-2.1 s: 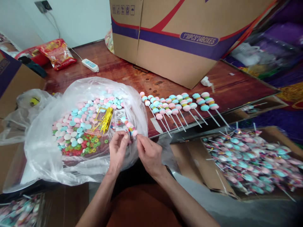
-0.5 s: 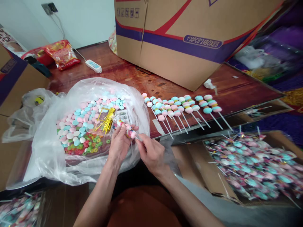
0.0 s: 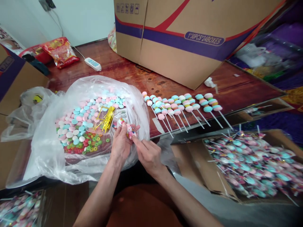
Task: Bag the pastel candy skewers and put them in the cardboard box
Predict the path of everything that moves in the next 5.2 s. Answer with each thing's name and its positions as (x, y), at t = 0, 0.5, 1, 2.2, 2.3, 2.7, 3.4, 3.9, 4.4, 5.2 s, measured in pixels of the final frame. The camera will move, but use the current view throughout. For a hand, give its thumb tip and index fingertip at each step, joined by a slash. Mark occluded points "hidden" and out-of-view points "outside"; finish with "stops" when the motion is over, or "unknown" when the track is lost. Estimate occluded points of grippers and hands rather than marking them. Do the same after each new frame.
pastel candy skewer: (127, 129) (127, 127) (124, 128) (128, 121) (128, 121) (126, 120) (118, 123) (109, 122) (77, 131) (91, 128)
clear printed candy wrapper: (123, 125) (123, 122) (122, 124) (127, 119) (127, 119) (126, 118) (116, 122) (108, 121) (75, 129) (91, 126)
left hand: (127, 122)/(129, 124) (126, 122)/(128, 122) (130, 125)/(130, 126) (132, 128)/(132, 131) (131, 128)/(131, 131) (128, 130)/(129, 134) (120, 125)/(127, 127) (120, 131)/(126, 130) (84, 140)/(88, 144) (91, 134)/(92, 135)
right hand: (138, 142)/(132, 135) (138, 142)/(133, 134) (135, 144)/(128, 134) (134, 139)/(133, 142) (133, 138)/(133, 143) (134, 138)/(133, 142) (132, 140)/(130, 145) (124, 140)/(123, 141) (103, 138)/(104, 145) (97, 135)/(101, 138)

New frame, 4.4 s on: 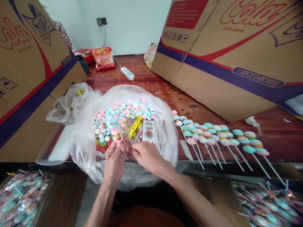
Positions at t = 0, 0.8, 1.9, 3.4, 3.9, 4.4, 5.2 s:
pastel candy skewer: (116, 132) (125, 132) (159, 140) (205, 177) outside hidden hidden
clear printed candy wrapper: (115, 129) (125, 130) (160, 137) (205, 177) outside hidden hidden
gold twist tie: hidden (127, 143) (156, 154) (206, 158) (300, 226) hidden hidden
clear printed candy wrapper: hidden hidden hidden hidden (176, 141) (159, 131) (175, 146)
left hand: (121, 142)/(122, 147) (125, 138)/(123, 139) (159, 153)/(154, 156) (192, 154)/(190, 166) (228, 188)/(232, 187) (155, 138)/(157, 140) (165, 143)/(171, 149)
right hand: (131, 145)/(131, 152) (131, 141)/(133, 144) (158, 152)/(161, 155) (208, 164)/(203, 169) (283, 220)/(259, 213) unknown

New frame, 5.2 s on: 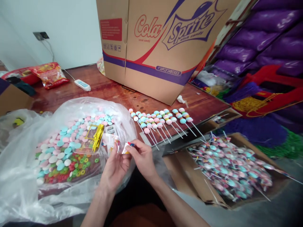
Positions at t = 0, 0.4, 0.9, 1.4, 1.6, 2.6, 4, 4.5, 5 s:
clear printed candy wrapper: (118, 145) (124, 148) (121, 141) (118, 137) (118, 136) (119, 137) (121, 139) stops
pastel candy skewer: hidden hidden (149, 121) (149, 121) (149, 121) (146, 141) (139, 148) (134, 148) (132, 147)
left hand: (120, 144)/(126, 147) (121, 147)/(117, 151) (114, 140)/(113, 147) (111, 134)/(111, 137) (110, 136)/(112, 138) (113, 136)/(112, 139) (118, 136)/(119, 139) (121, 137)/(122, 139) (124, 137)/(124, 140)
right hand: (127, 147)/(127, 150) (131, 145)/(134, 154) (133, 138)/(139, 149) (147, 121)/(149, 122) (152, 123)/(149, 126) (167, 152)/(162, 152) (157, 154)/(155, 160) (151, 156)/(150, 162) (148, 158)/(146, 163)

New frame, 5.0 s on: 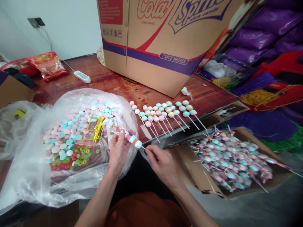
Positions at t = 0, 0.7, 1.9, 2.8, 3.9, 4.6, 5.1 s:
pastel candy skewer: (132, 139) (130, 143) (128, 143) (128, 143) (128, 143) (129, 141) (130, 140)
right hand: (148, 150)/(146, 155) (142, 155)/(142, 162) (138, 155)/(137, 161) (139, 154)/(135, 156) (134, 154)/(129, 139) (137, 149)/(133, 140) (138, 148)/(135, 143)

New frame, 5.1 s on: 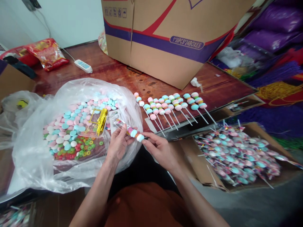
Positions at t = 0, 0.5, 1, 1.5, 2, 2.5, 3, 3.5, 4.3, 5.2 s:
clear printed candy wrapper: (123, 125) (123, 126) (126, 123) (123, 127) (123, 126) (120, 124) (117, 124) (113, 125) (64, 131) (97, 124)
pastel candy skewer: (134, 133) (132, 133) (131, 129) (129, 131) (127, 130) (121, 124) (118, 125) (114, 125) (66, 133) (97, 126)
gold twist tie: hidden hidden hidden hidden hidden hidden hidden hidden (96, 129) (93, 139)
left hand: (126, 124)/(130, 129) (129, 127)/(131, 129) (135, 129)/(139, 130) (128, 123)/(130, 126) (128, 125)/(130, 127) (126, 124)/(129, 126) (131, 135)/(136, 134) (124, 128)/(127, 129) (75, 141)/(78, 148) (97, 138)/(95, 137)
right hand: (142, 141)/(139, 136) (138, 142)/(134, 137) (139, 141)/(135, 133) (141, 140)/(140, 143) (139, 140)/(134, 142) (137, 142)/(137, 149) (134, 140)/(135, 147) (129, 142)/(130, 150) (99, 134)/(100, 139) (99, 140)/(104, 143)

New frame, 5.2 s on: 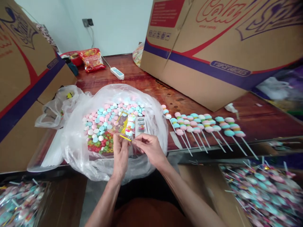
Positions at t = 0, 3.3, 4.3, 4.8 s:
left hand: (129, 138)/(126, 137) (150, 131)/(149, 132) (167, 151)/(165, 151) (182, 157)/(178, 157)
right hand: (132, 141)/(134, 144) (207, 168)/(203, 167) unknown

